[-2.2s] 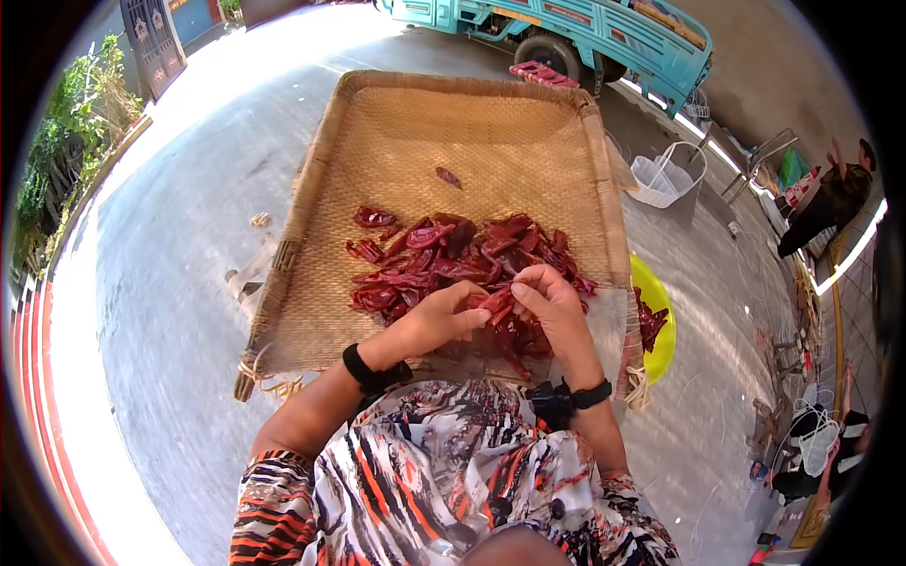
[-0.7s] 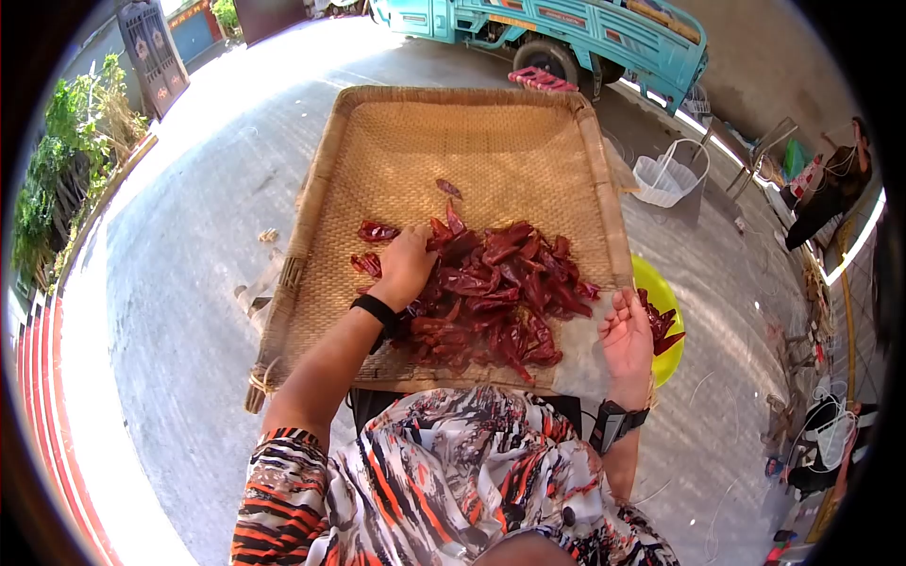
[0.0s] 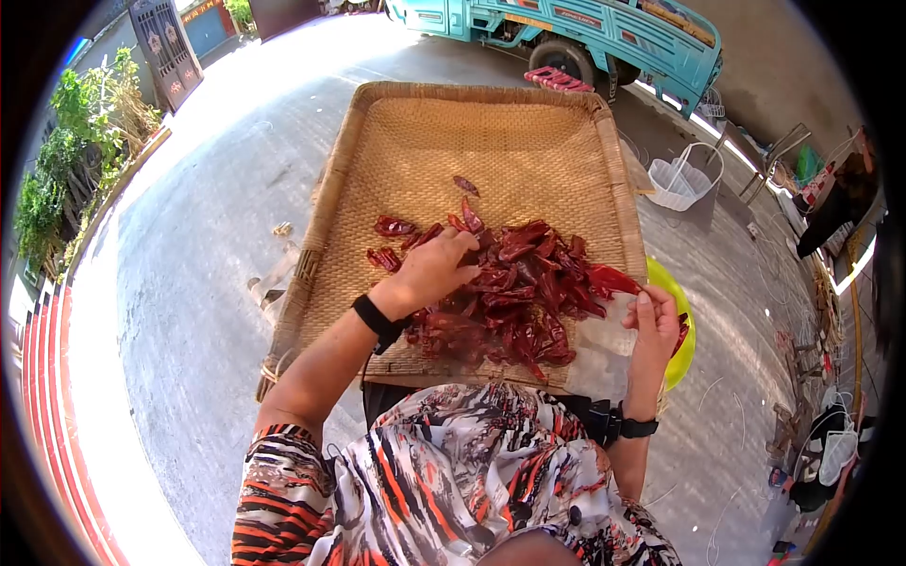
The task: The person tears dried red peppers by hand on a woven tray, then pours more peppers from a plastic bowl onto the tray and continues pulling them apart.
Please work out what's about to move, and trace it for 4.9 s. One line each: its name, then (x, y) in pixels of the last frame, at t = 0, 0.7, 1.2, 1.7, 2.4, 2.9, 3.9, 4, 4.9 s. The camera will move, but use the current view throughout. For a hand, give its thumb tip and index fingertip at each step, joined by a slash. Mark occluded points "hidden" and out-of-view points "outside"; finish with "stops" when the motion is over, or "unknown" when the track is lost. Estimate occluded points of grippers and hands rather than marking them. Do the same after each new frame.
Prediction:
small purplish dried pepper: (466, 185) (466, 185) (466, 185) (459, 181) (455, 219) stops
dried red pepper: hidden hidden hidden hidden hidden hidden (550, 326) (577, 312) hidden
wrinkled dried red pepper: (395, 226) (395, 226) (395, 226) (395, 226) (395, 226) (395, 226) (395, 226) (395, 226) (431, 282)
left hand: (475, 272)/(473, 244) (478, 280)/(485, 265) (492, 250)/(493, 235) (455, 212)/(481, 189) (460, 260)/(460, 250) (515, 321)/(512, 303) (533, 341)/(541, 305) (504, 328)/(510, 286) (439, 294)/(440, 278)
right hand: (643, 295)/(642, 288) (586, 313)/(591, 290) (658, 301)/(662, 296) (671, 319)/(678, 311) (620, 311)/(627, 294) (565, 328)/(572, 313) (553, 335)/(555, 320) (586, 319)/(587, 308) (582, 321)/(590, 291)

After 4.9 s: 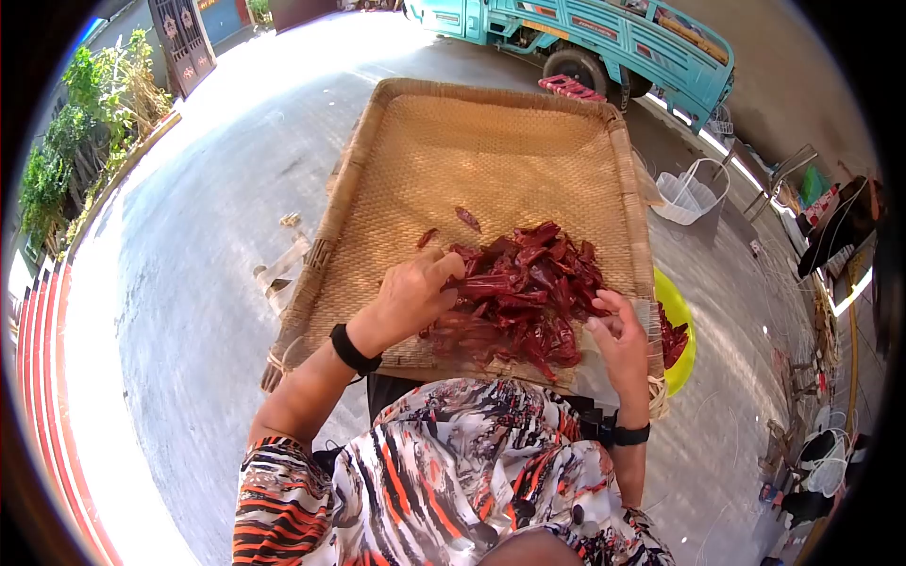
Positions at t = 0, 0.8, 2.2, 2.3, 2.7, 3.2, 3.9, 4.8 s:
crumpled dried red pepper: hidden hidden hidden hidden (606, 288) (680, 301) hidden hidden
left hand: (453, 289)/(455, 274) (513, 315)/(520, 297) (506, 319)/(507, 280) (507, 319)/(507, 280) (508, 320)/(507, 281) (507, 320)/(506, 281) (534, 314)/(531, 271) (523, 328)/(528, 319)
right hand: (591, 324)/(600, 295) (678, 309)/(679, 299) (610, 288)/(616, 265) (603, 282)/(608, 258) (616, 290)/(620, 269) (695, 310)/(705, 294) (591, 321)/(595, 309) (614, 305)/(617, 285)

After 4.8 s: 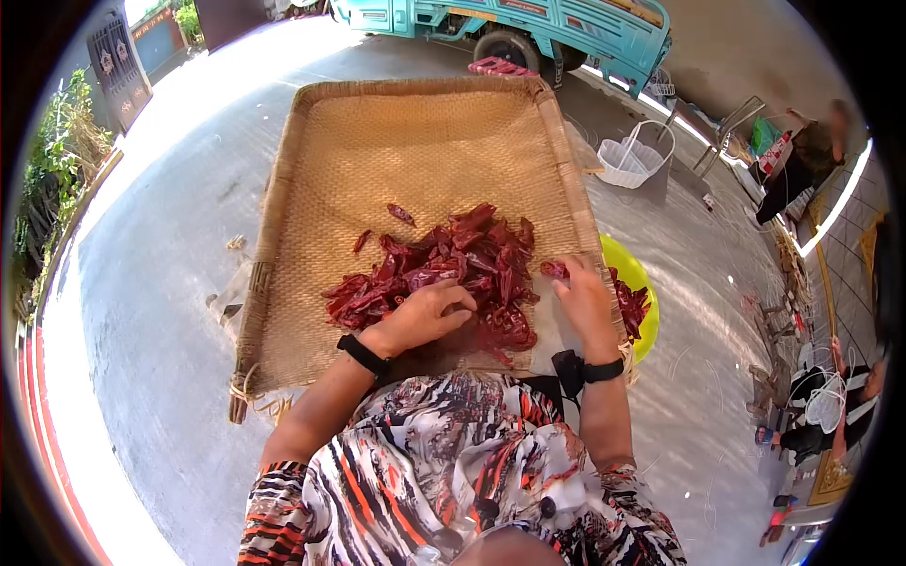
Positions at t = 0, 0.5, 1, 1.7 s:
short dried red pepper: (553, 269) (607, 267) hidden hidden
left hand: (467, 317)/(471, 308) (454, 255)/(464, 257) (438, 275)/(441, 262) (449, 294)/(446, 272)
right hand: (561, 279)/(561, 259) (611, 277)/(612, 264) (622, 278)/(630, 263) (505, 275)/(505, 259)

